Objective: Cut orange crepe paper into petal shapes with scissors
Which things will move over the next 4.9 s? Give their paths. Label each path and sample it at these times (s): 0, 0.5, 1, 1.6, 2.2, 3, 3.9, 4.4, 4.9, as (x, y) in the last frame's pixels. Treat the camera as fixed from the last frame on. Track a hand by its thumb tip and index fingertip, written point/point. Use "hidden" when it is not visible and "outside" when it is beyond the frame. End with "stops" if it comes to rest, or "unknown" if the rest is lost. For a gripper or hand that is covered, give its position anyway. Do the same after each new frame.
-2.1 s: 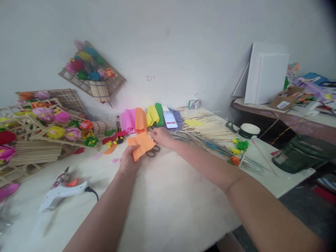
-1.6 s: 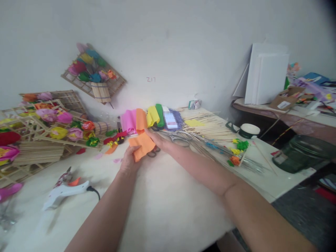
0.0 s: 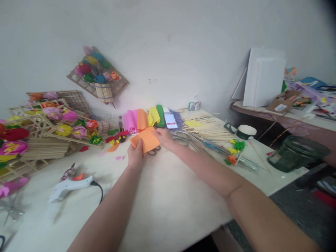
orange crepe paper piece: (145, 141) (148, 142) (140, 152) (143, 150) (143, 149) (94, 152) (126, 149) (133, 150) (140, 154)
black-handled scissors: (154, 150) (154, 150) hidden hidden hidden (148, 146) (153, 147) (157, 143) (158, 144)
left hand: (142, 139)/(141, 139) (142, 143)/(141, 144) (131, 150)/(129, 152) (127, 152)/(128, 154) (147, 158)/(150, 152) (99, 150)/(101, 152) (129, 151)/(126, 149) (133, 151)/(132, 150) (142, 155)/(141, 151)
right hand: (153, 132)/(157, 138) (156, 134)/(159, 141) (150, 144)/(155, 150) (156, 141)/(158, 148) (153, 143)/(155, 149) (155, 148)/(153, 147) (156, 155)/(154, 151) (152, 144)/(153, 146) (149, 153)/(153, 146)

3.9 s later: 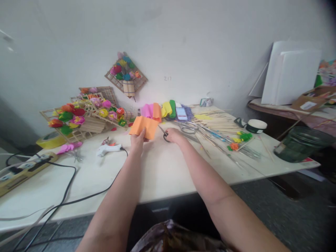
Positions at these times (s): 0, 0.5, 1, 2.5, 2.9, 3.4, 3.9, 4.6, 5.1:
orange crepe paper piece: (144, 127) (149, 130) (154, 133) (156, 132) (159, 133) (162, 130) (166, 128) stops
black-handled scissors: (164, 133) (168, 129) (168, 130) (171, 129) (170, 128) (173, 127) (176, 127) stops
left hand: (146, 128)/(144, 129) (149, 130)/(148, 130) (156, 133)/(155, 132) (158, 134)/(155, 130) (159, 135)/(158, 134) (152, 132)/(153, 137) (131, 138)/(131, 131) (139, 138)/(139, 136) (140, 138)/(139, 135)
right hand: (166, 137)/(165, 134) (164, 127)/(164, 129) (161, 133)/(164, 129) (164, 127)/(167, 127) (164, 131)/(166, 126) (167, 129)/(170, 123) (172, 127)/(174, 121) stops

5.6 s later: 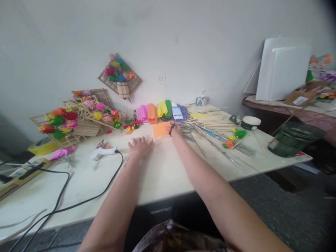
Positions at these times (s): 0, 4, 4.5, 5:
black-handled scissors: (172, 127) (164, 133) stops
left hand: (152, 141)/(144, 137) (149, 127)/(151, 131) unknown
right hand: (167, 128)/(169, 123) (172, 116)/(180, 112) stops

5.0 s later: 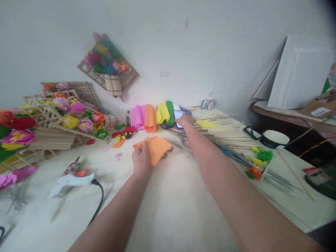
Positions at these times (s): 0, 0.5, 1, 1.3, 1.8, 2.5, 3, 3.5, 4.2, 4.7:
orange crepe paper piece: (155, 148) (149, 145) (146, 146) (143, 146) (145, 153) (152, 158) (151, 159) (142, 152) (135, 150) (136, 149)
black-handled scissors: (166, 152) (166, 152) (161, 154) (162, 152) (172, 154) (170, 152) (167, 152) (169, 156) (167, 168) (165, 166)
right hand: (175, 121)/(184, 115) (174, 122)/(174, 121) (159, 152)/(162, 147) (163, 155)/(162, 148) (169, 152)/(167, 149) (163, 152)/(167, 144) (160, 152)/(164, 144) (159, 151)/(163, 148) (162, 165)/(164, 167) (160, 162)/(160, 164)

